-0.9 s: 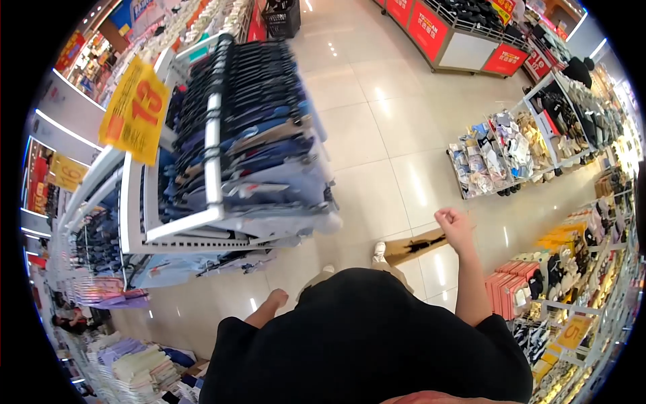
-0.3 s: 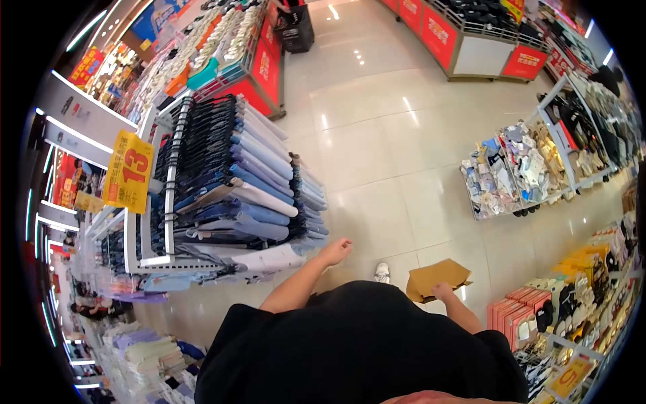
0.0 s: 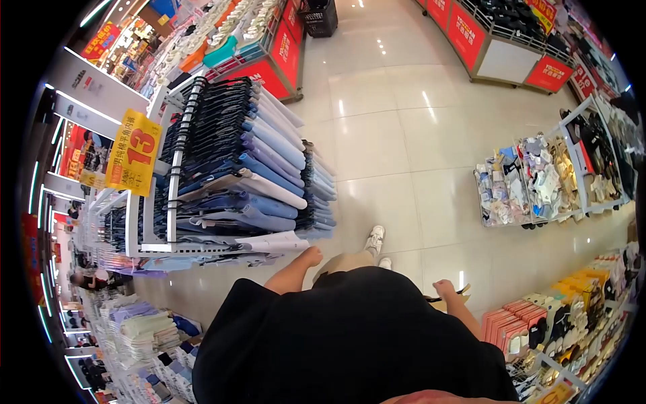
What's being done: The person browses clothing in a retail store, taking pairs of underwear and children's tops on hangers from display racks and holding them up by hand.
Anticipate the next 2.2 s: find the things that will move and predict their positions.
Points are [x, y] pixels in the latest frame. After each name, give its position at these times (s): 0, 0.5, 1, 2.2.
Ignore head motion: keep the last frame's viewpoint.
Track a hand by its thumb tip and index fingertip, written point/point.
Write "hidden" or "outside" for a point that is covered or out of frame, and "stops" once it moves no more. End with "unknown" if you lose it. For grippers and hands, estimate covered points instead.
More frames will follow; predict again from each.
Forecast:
tan underwear on a black hanger: [459, 296] [446, 243] [408, 168] [420, 134]
left hand: [322, 256]/[319, 254] [336, 225]/[336, 223] [319, 262]/[317, 265] [292, 136]/[276, 147]
right hand: [432, 284]/[436, 286] [432, 256]/[435, 258] [419, 184]/[425, 178] [424, 136]/[436, 139]

